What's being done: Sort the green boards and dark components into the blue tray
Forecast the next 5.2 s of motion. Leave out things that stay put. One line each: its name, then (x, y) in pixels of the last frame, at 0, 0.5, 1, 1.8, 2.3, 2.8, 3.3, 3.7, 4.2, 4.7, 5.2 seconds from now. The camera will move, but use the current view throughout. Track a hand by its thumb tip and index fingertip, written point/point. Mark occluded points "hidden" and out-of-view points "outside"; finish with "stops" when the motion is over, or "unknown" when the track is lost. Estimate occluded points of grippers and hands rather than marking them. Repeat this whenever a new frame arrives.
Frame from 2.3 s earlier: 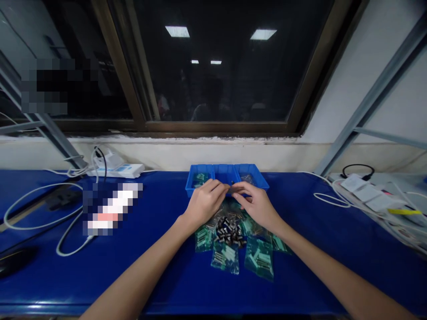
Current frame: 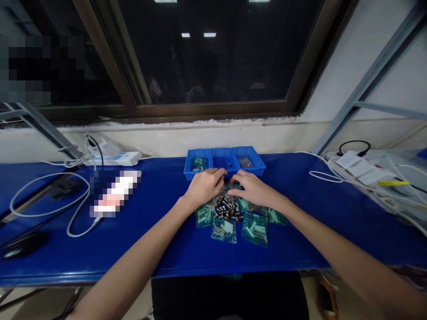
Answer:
clear bag of small parts: (229, 188) (231, 177) (232, 171) (230, 172) (230, 174) (227, 168) (229, 172) (233, 161) (240, 162) (246, 162) (246, 162)
left hand: (222, 178)/(226, 175) (222, 174)/(230, 171) (227, 176)/(228, 174) (229, 181)/(230, 172) (231, 181)/(231, 172) (223, 174)/(226, 166) (227, 173)/(226, 172) (220, 169)/(219, 160) (223, 177)/(227, 175) (225, 178)/(228, 176) (225, 179)/(228, 178)
right hand: (228, 192)/(230, 187) (231, 176)/(237, 176) (235, 171)/(232, 168) (234, 171)/(233, 177) (234, 173)/(235, 180) (234, 171)/(231, 171) (233, 173)/(227, 171) (242, 163)/(238, 160) (245, 167)/(241, 167) (246, 189)/(247, 187) (247, 189)/(245, 187)

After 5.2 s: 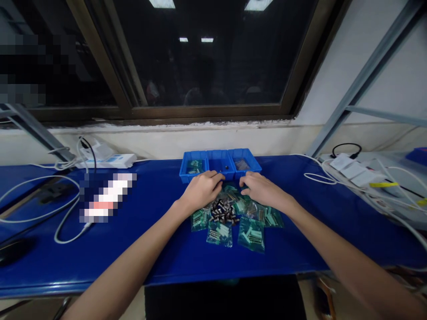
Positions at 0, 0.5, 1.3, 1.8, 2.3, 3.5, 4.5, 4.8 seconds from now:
green bag of parts: (232, 191) (238, 180) (229, 177) (228, 181) (228, 177) (228, 172) (225, 171) (222, 172)
left hand: (221, 182)/(224, 181) (226, 183)/(225, 181) (227, 176)/(228, 173) (224, 174)/(225, 175) (231, 190)/(230, 164) (225, 176)/(229, 169) (221, 172)/(223, 168) (217, 166)/(218, 169)
right hand: (243, 191)/(241, 190) (237, 171)/(237, 173) (233, 172)/(230, 174) (228, 178)/(226, 179) (234, 170)/(233, 164) (234, 168)/(233, 175) (230, 172)/(228, 173) (229, 175)/(228, 177)

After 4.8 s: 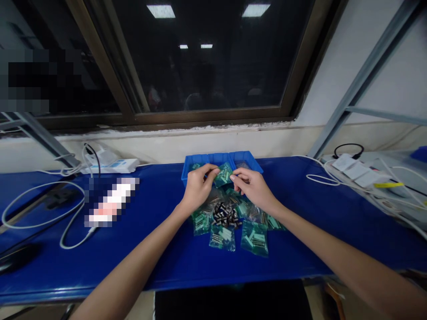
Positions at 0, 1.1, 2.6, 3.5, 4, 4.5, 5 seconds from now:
green bag of parts: (223, 175) (195, 170) stops
green bag of parts: hidden (229, 195) (231, 180) (224, 173) stops
left hand: (218, 170)/(219, 172) (223, 186)/(225, 186) (225, 184)/(227, 180) (224, 178)/(222, 166) (225, 181)/(222, 169) (226, 182)/(222, 179) (225, 179)/(217, 184)
right hand: (231, 178)/(230, 180) (236, 196)/(225, 192) (233, 179)/(228, 178) (232, 177)/(233, 179) (230, 179)/(232, 181) stops

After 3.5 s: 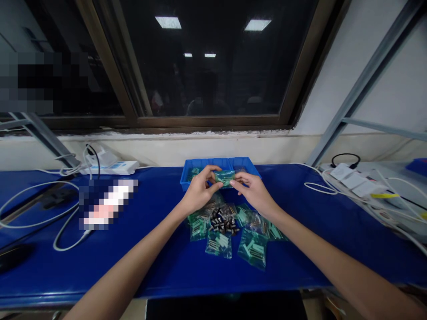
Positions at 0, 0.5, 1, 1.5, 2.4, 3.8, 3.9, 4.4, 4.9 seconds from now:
left hand: (223, 183)/(222, 171) (223, 186)/(221, 174) (224, 187)/(221, 184) (224, 184)/(216, 189) (222, 181)/(219, 187) (223, 182)/(225, 168) (224, 182)/(228, 171) (229, 193)/(230, 174) (220, 183)/(226, 179)
right hand: (231, 182)/(232, 184) (229, 184)/(230, 186) (229, 185)/(229, 188) (229, 186)/(228, 187) (227, 186)/(227, 185) (230, 181)/(231, 185) (231, 181)/(231, 185) (235, 176)/(234, 180) (236, 175)/(235, 170)

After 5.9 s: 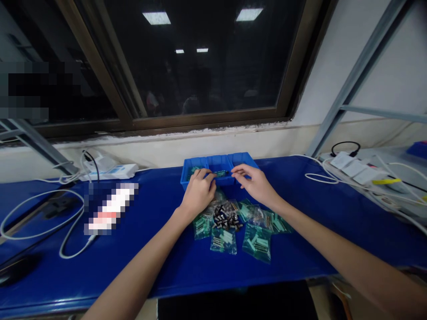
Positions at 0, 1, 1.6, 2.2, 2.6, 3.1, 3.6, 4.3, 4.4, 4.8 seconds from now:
green bag of parts: (222, 173) (195, 174) stops
small dark cylindrical component: hidden hidden hidden hidden hidden (230, 205) (231, 192) (227, 188) stops
left hand: (214, 181)/(218, 176) (187, 169)/(192, 163) (217, 188)/(217, 190) (219, 188)/(216, 191) (221, 188)/(219, 189) (222, 190)/(221, 191) (222, 189)/(222, 189) stops
right hand: (235, 175)/(231, 173) (200, 160)/(199, 155) (226, 201)/(221, 195) (226, 201)/(222, 196) (230, 201)/(227, 193) (229, 205)/(233, 206) (232, 191)/(231, 195) (229, 189)/(228, 186) stops

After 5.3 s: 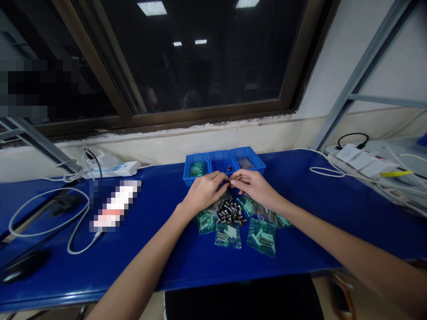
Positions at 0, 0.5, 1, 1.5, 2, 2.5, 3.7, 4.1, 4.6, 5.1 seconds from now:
small dark cylindrical component: (229, 180) (229, 180) (231, 179) (231, 180) (231, 181) (232, 168) hidden hidden hidden hidden
clear bag of small parts: hidden hidden hidden hidden hidden (220, 194) (223, 191) (224, 185) (229, 182) (231, 180)
left hand: (227, 184)/(227, 182) (227, 183)/(228, 180) (229, 182)/(230, 181) (229, 180)/(231, 181) (233, 186)/(231, 187) (221, 176)/(224, 174) (221, 186)/(225, 184) (227, 178)/(225, 173) (228, 177)/(229, 180) (229, 183)/(232, 171)
right hand: (231, 182)/(230, 182) (231, 181)/(230, 183) (232, 181)/(230, 187) (231, 183)/(234, 193) (231, 180)/(235, 184) (235, 169)/(235, 167) (228, 197)/(226, 192) (229, 191)/(227, 180) (233, 182)/(229, 183) (233, 177)/(233, 175)

